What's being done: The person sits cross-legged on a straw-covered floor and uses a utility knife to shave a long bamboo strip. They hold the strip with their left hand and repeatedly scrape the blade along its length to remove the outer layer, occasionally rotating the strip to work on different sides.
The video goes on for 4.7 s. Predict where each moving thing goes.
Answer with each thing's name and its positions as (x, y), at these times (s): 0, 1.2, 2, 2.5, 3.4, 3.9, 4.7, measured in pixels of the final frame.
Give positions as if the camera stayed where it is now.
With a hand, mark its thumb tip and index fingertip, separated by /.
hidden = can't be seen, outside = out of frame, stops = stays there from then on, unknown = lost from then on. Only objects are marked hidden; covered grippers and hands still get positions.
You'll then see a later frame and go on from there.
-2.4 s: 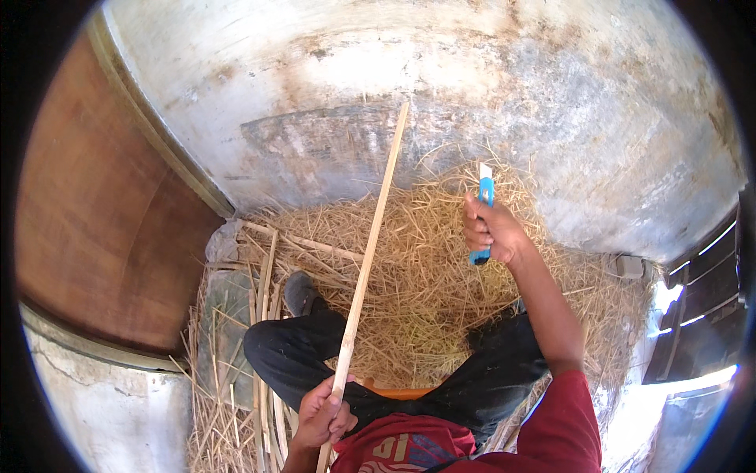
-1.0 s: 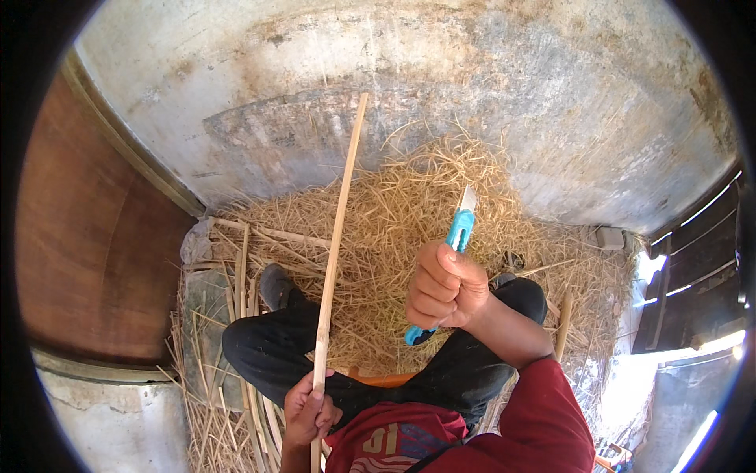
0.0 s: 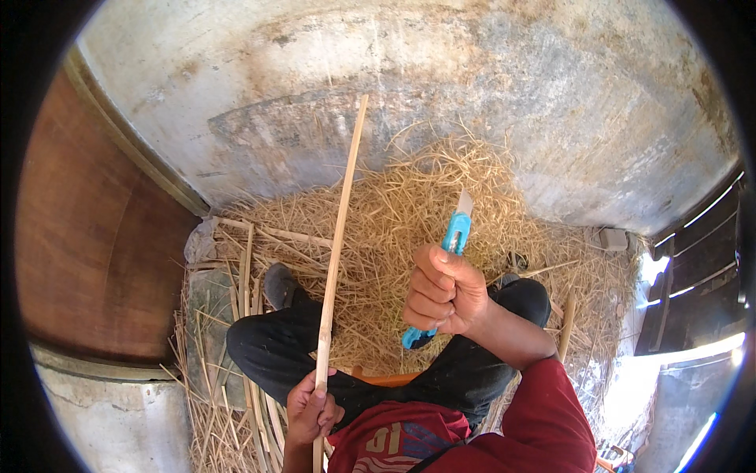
long bamboo strip: (332, 279) (330, 287) (335, 288) (334, 290) (337, 285) (358, 281) (372, 282)
blue utility knife: (443, 270) (422, 271) (425, 276) (416, 273) (386, 273) (406, 220) (424, 219)
left hand: (318, 388)/(333, 372) (319, 388)/(332, 371) (323, 387)/(336, 372) (322, 387)/(335, 370) (326, 385)/(339, 368) (339, 394)/(351, 377) (340, 405)/(354, 387)
right hand: (437, 246)/(450, 286) (425, 240)/(401, 261) (440, 243)/(408, 274) (413, 246)/(410, 270) (360, 295)/(390, 273) (381, 228)/(411, 223) (397, 237)/(422, 226)

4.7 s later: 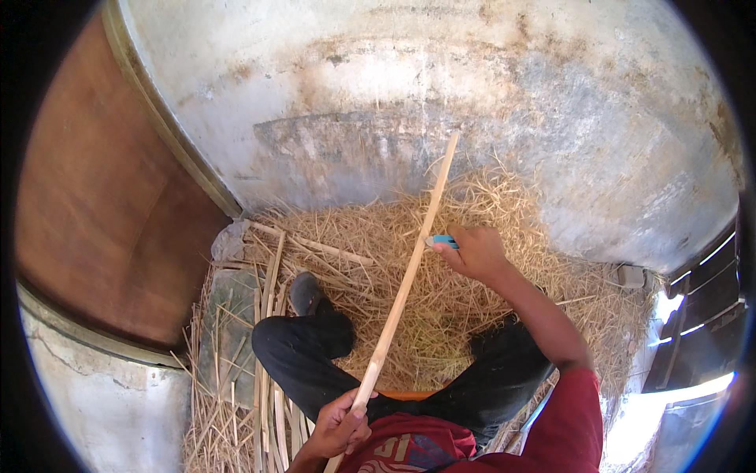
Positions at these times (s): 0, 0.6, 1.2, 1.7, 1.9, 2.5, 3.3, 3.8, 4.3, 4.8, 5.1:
long bamboo strip: (403, 296) (409, 297) (375, 280) (374, 283) (373, 283) (372, 288) (373, 289) (374, 294) (377, 296) stops
blue utility knife: (456, 242) (518, 207) (467, 267) (462, 274) (459, 271) (460, 269) (458, 278) (458, 287) stops
left hand: (359, 408)/(374, 393) (366, 414)/(375, 401) (350, 387)/(360, 373) (351, 386)/(362, 371) (349, 386)/(361, 372) (349, 386)/(361, 373) (351, 386)/(361, 373) (353, 386)/(363, 372) (356, 385)/(365, 372) stops
right hand: (430, 257)/(453, 249) (509, 189)/(513, 206) (516, 216)/(464, 283) (509, 226)/(457, 294) (486, 238)/(443, 290) (450, 254)/(451, 283) (472, 250)/(460, 293) (469, 284)/(458, 313) (453, 272)/(449, 302) (454, 266)/(448, 295) (456, 267)/(448, 296)

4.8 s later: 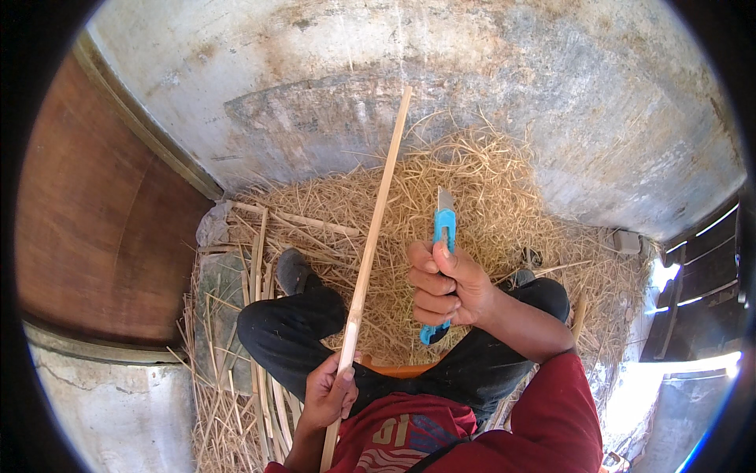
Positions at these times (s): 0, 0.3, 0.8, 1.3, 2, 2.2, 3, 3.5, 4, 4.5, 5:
long bamboo strip: (365, 272) (365, 275) (365, 274) (364, 275) (363, 275) (363, 275) (363, 277) (363, 277) (363, 277) (363, 272) (389, 277)
blue utility knife: (442, 266) (442, 267) (436, 265) (435, 264) (431, 266) (432, 267) (444, 286) (449, 293) (444, 291) (401, 288) (445, 194)
right hand: (443, 239)/(437, 273) (444, 240)/(437, 273) (427, 240)/(426, 269) (425, 236)/(426, 265) (418, 240)/(422, 268) (420, 240)/(423, 269) (455, 255)/(450, 305) (464, 267)/(458, 318) (451, 272)/(435, 315) (375, 299)/(407, 278) (404, 217)/(434, 214)

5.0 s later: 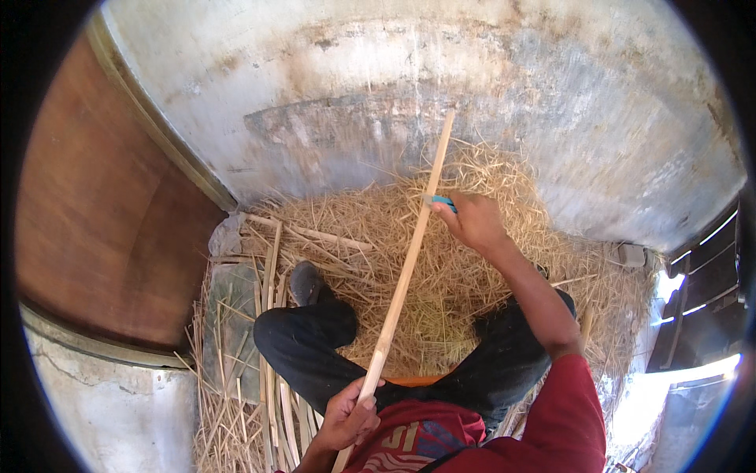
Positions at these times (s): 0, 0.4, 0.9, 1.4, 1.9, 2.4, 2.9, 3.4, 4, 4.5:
long bamboo strip: (403, 286) (398, 279) (422, 287) (399, 267) (399, 282) (453, 299) (396, 273) (391, 282) (386, 272) (399, 279)
blue utility knife: (455, 208) (448, 212) (525, 182) (429, 285) (442, 242) (525, 172) (471, 239) (431, 277) (441, 229) (444, 232)
left hand: (365, 397)/(376, 379) (369, 402)/(377, 384) (380, 406)/(387, 389) (372, 374)/(385, 356) (374, 383)/(388, 366) (395, 421)/(404, 405) (372, 360)/(383, 344) (370, 366)/(379, 346) (367, 368)/(371, 344) (376, 366)/(379, 341)
right hand: (417, 230)/(444, 228) (432, 207)/(453, 206) (514, 163)/(521, 182) (406, 296)/(431, 276) (417, 255)/(441, 241) (515, 155)/(522, 169) (488, 200)/(474, 249) (417, 290)/(431, 281) (429, 243)/(439, 237) (424, 245)/(444, 243)

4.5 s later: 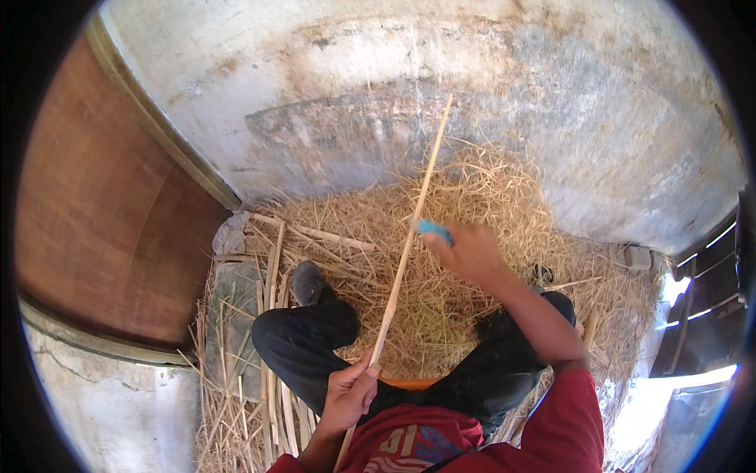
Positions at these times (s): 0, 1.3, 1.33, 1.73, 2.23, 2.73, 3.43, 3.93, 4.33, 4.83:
long bamboo strip: (398, 281) (413, 291) (418, 286) (417, 284) (457, 277) (405, 272) (402, 281) (400, 286) (447, 298) (381, 286)
blue utility knife: (445, 234) (463, 215) (474, 195) (464, 214) (556, 176) (445, 247) (442, 239) (435, 261) (523, 176) (483, 197)
left hand: (372, 369)/(376, 344) (378, 399)/(377, 373) (378, 402)/(378, 376) (382, 396)/(381, 370) (393, 421)/(395, 398) (375, 376)/(385, 353) (378, 390)/(376, 365) (378, 397)/(372, 369) (391, 419)/(394, 393) (352, 389)/(367, 369)
right hand: (424, 248)/(445, 245) (435, 226)/(458, 234) (440, 214)/(461, 230) (446, 218)/(465, 225) (538, 156)/(543, 179) (424, 257)/(454, 249) (420, 244)/(442, 243) (416, 264)/(441, 259) (501, 165)/(516, 187) (461, 190)/(478, 209)

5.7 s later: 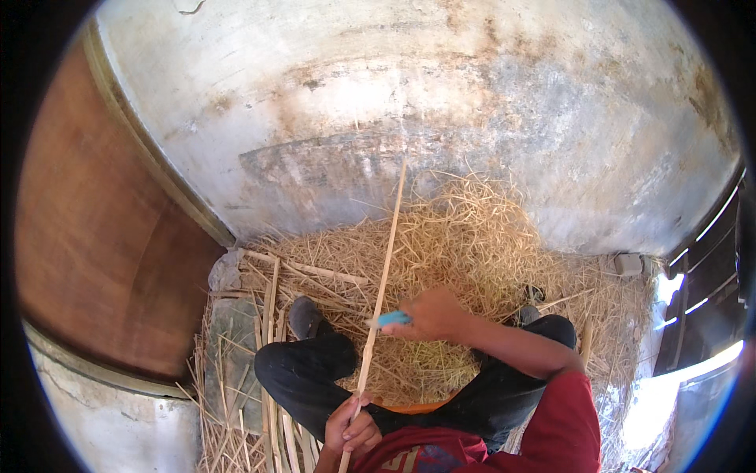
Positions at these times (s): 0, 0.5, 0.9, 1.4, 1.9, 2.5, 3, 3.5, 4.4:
long bamboo strip: (378, 310) (385, 316) (398, 314) (394, 318) (401, 303) (394, 306) (396, 307) (459, 323) (372, 311)
blue utility knife: (408, 317) (429, 267) (443, 244) (511, 204) (440, 263) (425, 309) (432, 281) (544, 190) (439, 300)
left hand: (350, 398)/(362, 402) (357, 409)/(365, 418) (360, 416)/(371, 427) (359, 428)/(371, 436) (376, 406)/(385, 412) (368, 415)/(377, 422) (367, 420)/(378, 427) (396, 450)/(405, 445) (357, 398)/(367, 406)
right hand: (389, 333)/(418, 316) (407, 274)/(431, 269) (418, 256)/(438, 249) (493, 188)/(507, 212) (416, 284)/(443, 272) (411, 320)/(433, 296) (412, 287)/(441, 278) (531, 170)/(538, 192) (457, 254)/(458, 321)

